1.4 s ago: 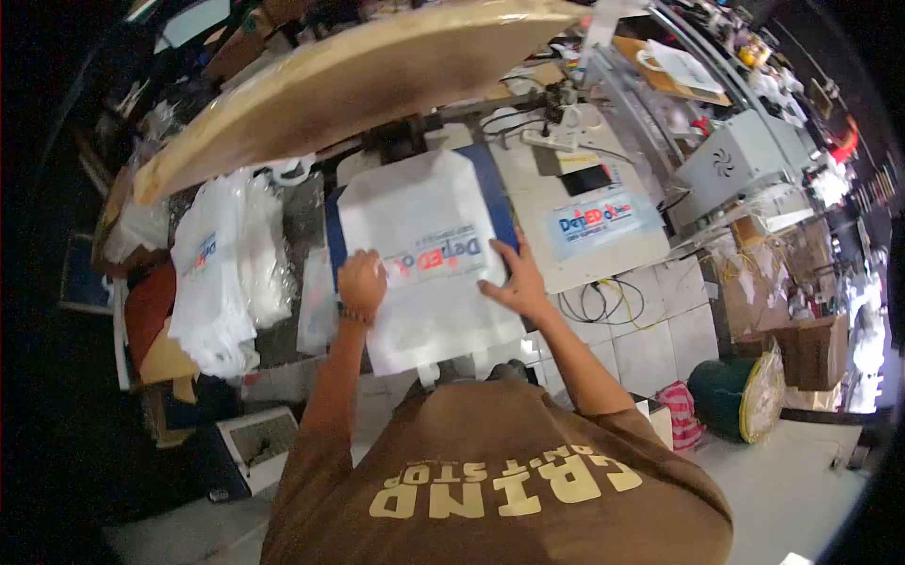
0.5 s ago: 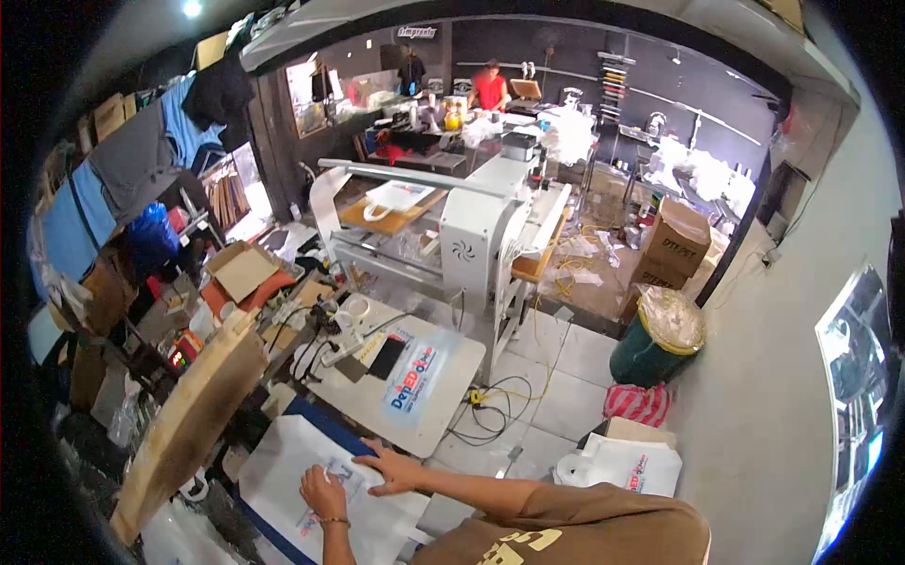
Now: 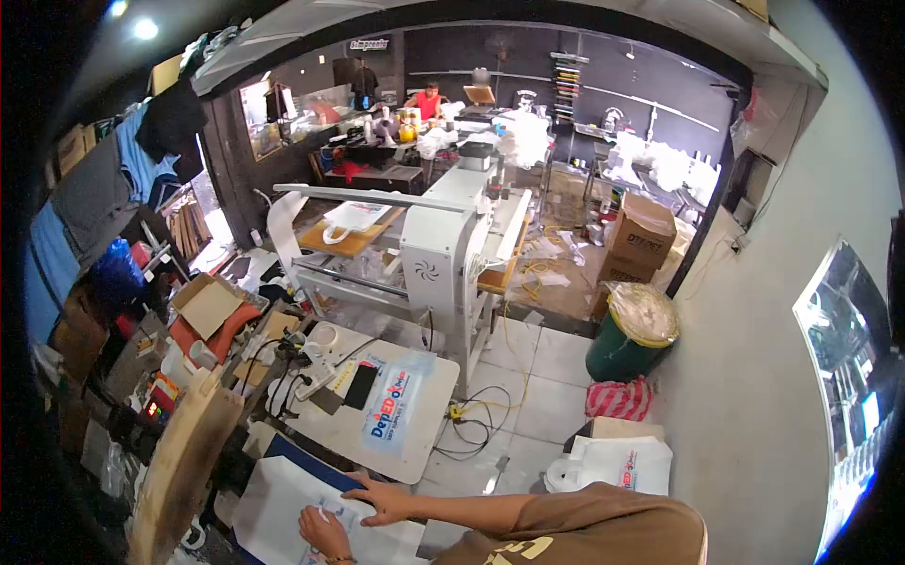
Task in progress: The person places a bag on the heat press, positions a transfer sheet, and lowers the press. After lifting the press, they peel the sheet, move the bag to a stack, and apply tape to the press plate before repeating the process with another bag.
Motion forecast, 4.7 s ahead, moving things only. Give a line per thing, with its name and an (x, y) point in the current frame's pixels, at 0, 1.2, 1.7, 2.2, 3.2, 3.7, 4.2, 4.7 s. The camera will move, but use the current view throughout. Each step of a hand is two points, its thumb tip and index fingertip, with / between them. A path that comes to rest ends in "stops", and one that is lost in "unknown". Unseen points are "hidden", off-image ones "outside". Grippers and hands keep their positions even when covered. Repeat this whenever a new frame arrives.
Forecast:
clear transfer film: (332, 514) (332, 514) (332, 514) (332, 514) (332, 514) (332, 514) (332, 514) (325, 535)
small white wiping cloth: (318, 511) (605, 429) (596, 400) (580, 389) hidden hidden hidden hidden
left hand: (325, 508)/(318, 509) (507, 427)/(496, 429) (523, 389)/(520, 389) (515, 378)/(510, 382) (476, 457)/(466, 457) (350, 554)/(348, 556) (299, 564)/(281, 562) (325, 564)/(324, 562)
right hand: (365, 521)/(343, 490) (596, 428)/(604, 425) (589, 397)/(590, 404) (570, 388)/(575, 394) (543, 439)/(540, 444) (510, 466)/(511, 468) (377, 525)/(375, 505) (388, 525)/(373, 504)

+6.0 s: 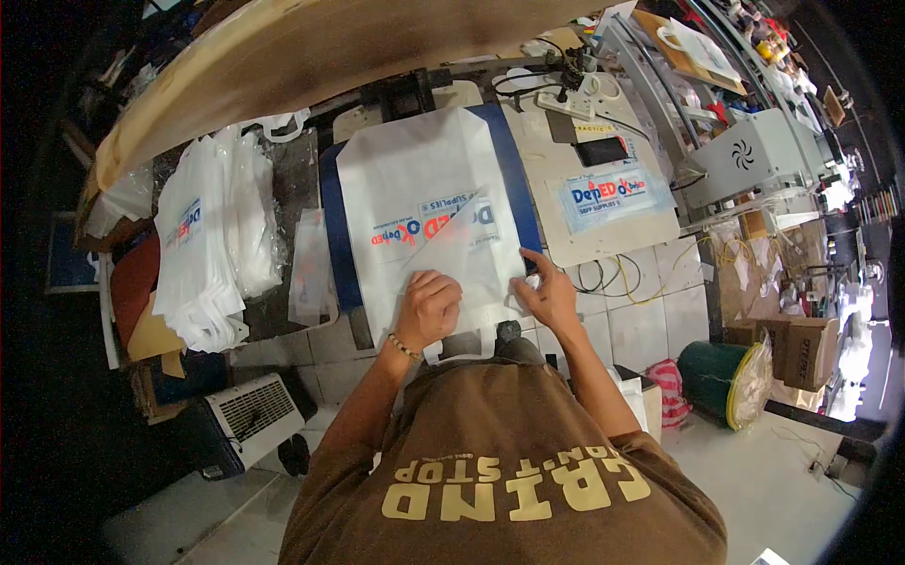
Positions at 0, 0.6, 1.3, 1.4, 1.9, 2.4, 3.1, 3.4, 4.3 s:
white printed tote bag: (430, 226) (430, 226) (450, 263) (509, 301) (666, 475) (634, 444) (628, 434) stops
white printed tote bag: (194, 240) (194, 240) (194, 240) (194, 240) (194, 240) (194, 240) (194, 240) (194, 240) (173, 260)
clear transfer film: (455, 247) (509, 332) hidden hidden hidden hidden hidden hidden hidden
small white wiping cloth: hidden hidden (515, 318) (542, 359) (589, 455) (562, 430) (534, 440) (556, 401) (275, 315)
left hand: (450, 295)/(454, 293) (477, 393)/(479, 393) (356, 353)/(351, 345) (350, 337)/(349, 344) (363, 345)/(359, 356) (430, 376)/(431, 373) (405, 396)/(403, 390) (382, 385)/(379, 380) (199, 284)/(196, 296)
right hand: (516, 280)/(527, 247) (522, 279)/(530, 253) (518, 308)/(531, 293) (555, 344)/(562, 331) (612, 456)/(612, 457) (576, 433)/(579, 424) (555, 422)/(545, 422) (546, 378)/(550, 378) (249, 299)/(267, 293)

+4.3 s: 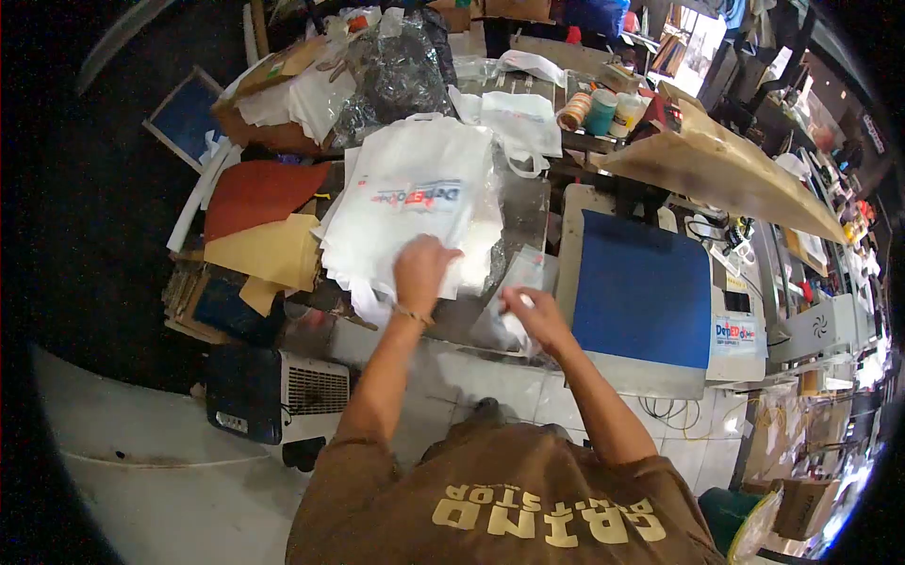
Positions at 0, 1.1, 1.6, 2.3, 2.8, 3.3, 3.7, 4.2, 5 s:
white printed tote bag: (410, 205) (645, 309) (664, 314) (667, 313) hidden hidden hidden hidden hidden
small white wiping cloth: (515, 323) (684, 383) (670, 420) (643, 416) (704, 460) (672, 409) (666, 400) (491, 299) (480, 306)
red heat press upper plate with handle: (721, 172) (721, 172) (721, 172) (692, 173) (667, 323) (644, 315) stops
left hand: (455, 249)/(438, 257) (615, 307)/(605, 299) (829, 258)/(838, 225) unknown
right hand: (503, 295)/(508, 300) (689, 350)/(693, 349) (694, 389)/(685, 387) (679, 380)/(666, 380) (719, 476)/(718, 473) (698, 393)/(703, 398) (752, 382)/(701, 354) (671, 405)/(681, 403) (679, 412)/(690, 394)

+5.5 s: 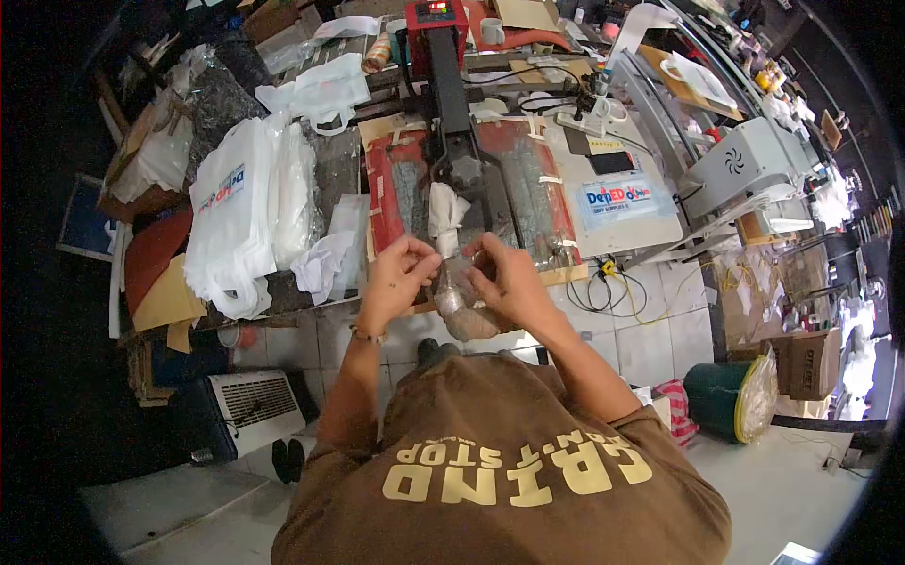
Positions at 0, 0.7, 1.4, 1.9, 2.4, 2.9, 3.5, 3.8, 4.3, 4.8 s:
left hand: (437, 256)/(433, 253) (421, 250)/(428, 251) (376, 124)/(380, 112) (372, 121)/(377, 118) (372, 141)/(378, 132) (387, 144)/(387, 140) (405, 151)/(392, 137) (403, 153)/(389, 130) (473, 154)/(430, 134) (457, 145)/(430, 139)
right hand: (466, 269)/(474, 250) (439, 282)/(438, 269) (427, 285)/(428, 274) (393, 144)/(394, 117) (403, 134)/(400, 132) (403, 153)/(407, 152) (450, 200)/(450, 190) (471, 307)/(488, 298) (451, 334)/(488, 317) (440, 340)/(504, 308)

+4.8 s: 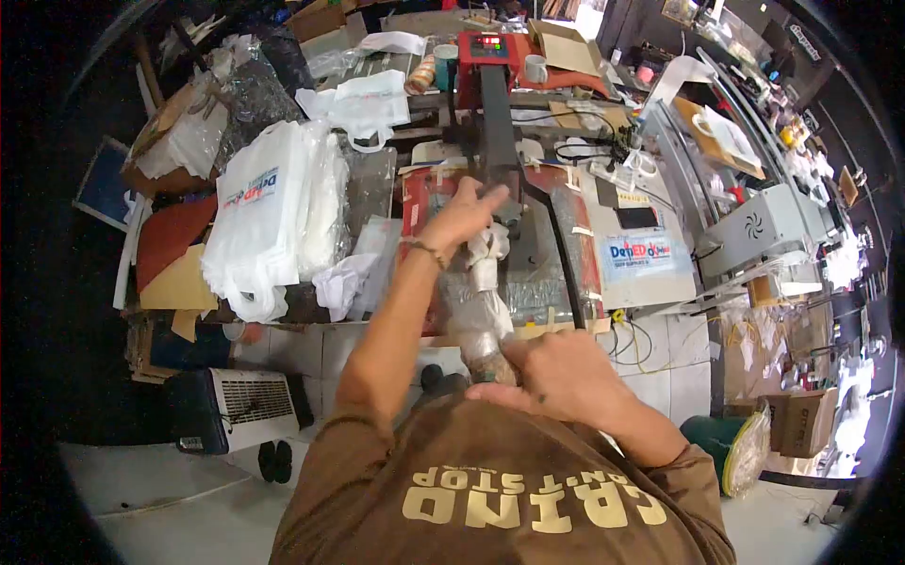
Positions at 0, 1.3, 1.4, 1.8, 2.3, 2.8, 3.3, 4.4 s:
red heat press upper plate with handle: (498, 251) (504, 108) (504, 94) (508, 82) stops
printed transfer sheet: (643, 254) (643, 254) (643, 254) (643, 254) (643, 254) (643, 254) (635, 257) (679, 197)

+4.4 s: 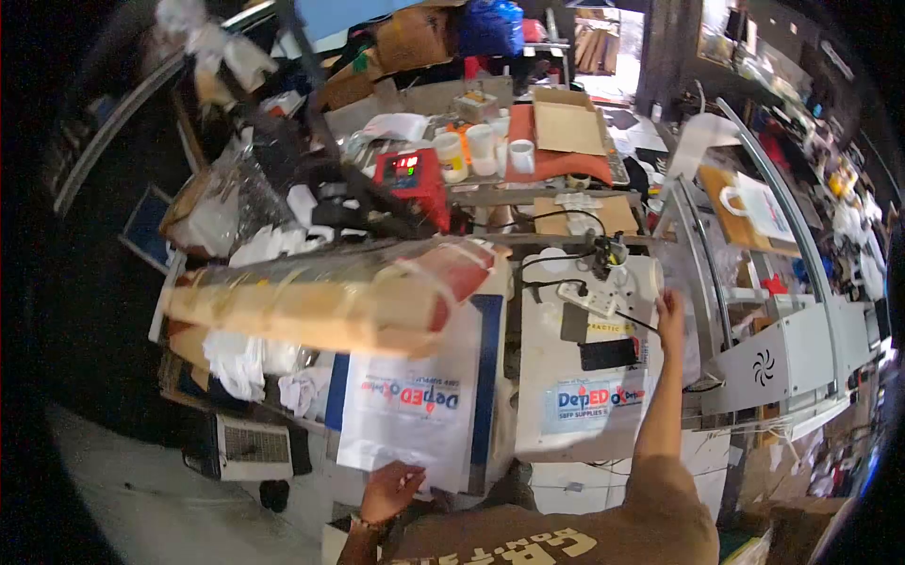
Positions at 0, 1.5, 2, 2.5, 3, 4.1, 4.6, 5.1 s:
roll of masking tape: hidden (260, 398) (256, 321) (257, 269) (252, 243) (337, 266) (328, 302) (328, 302)
left hand: (419, 470)/(418, 468) (267, 379)/(277, 376) (264, 304)/(274, 306) (261, 267)/(269, 259) (262, 233)/(266, 234) (338, 279)/(343, 272) (336, 328)/(336, 324) (370, 375)/(368, 360)
right hand: (657, 295)/(658, 291) (256, 388)/(260, 382) (264, 323)/(265, 321) (269, 270)/(269, 257) (248, 245)/(254, 218) (296, 374)/(300, 368) (454, 469)/(476, 474) (446, 478)/(470, 475)

